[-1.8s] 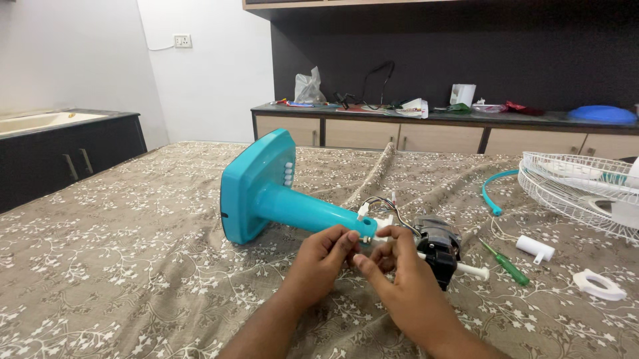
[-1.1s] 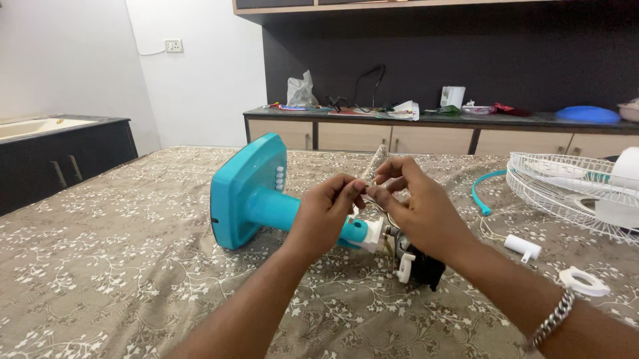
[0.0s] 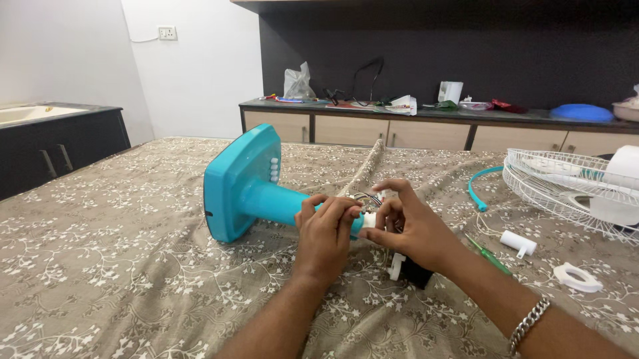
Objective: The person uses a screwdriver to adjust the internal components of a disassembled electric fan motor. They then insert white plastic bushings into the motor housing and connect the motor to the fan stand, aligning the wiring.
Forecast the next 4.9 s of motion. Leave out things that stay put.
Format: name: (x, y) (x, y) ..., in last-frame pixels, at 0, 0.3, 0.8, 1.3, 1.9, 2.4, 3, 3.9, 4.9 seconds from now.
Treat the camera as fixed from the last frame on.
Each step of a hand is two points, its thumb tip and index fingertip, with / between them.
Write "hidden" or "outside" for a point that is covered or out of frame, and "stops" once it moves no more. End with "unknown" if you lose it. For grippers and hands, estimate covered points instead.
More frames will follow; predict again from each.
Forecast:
bundle of thin motor wires: (365, 206) (364, 207) (364, 210) (368, 212) (364, 213) (363, 215) (363, 216) stops
left hand: (355, 210)/(357, 209) (355, 210)/(357, 208) (355, 212)/(354, 210) (370, 229)/(365, 205) (362, 220)/(357, 210) (364, 222)/(355, 209) (362, 224)/(356, 209) (363, 223)/(356, 211) (365, 224)/(357, 227)
right hand: (363, 234)/(371, 198) (361, 237)/(371, 195) (367, 226)/(368, 210) (378, 208)/(379, 221) (376, 212)/(375, 210) (373, 217)/(372, 215) (372, 217)/(369, 216) (376, 216)/(371, 209) (369, 229)/(375, 225)

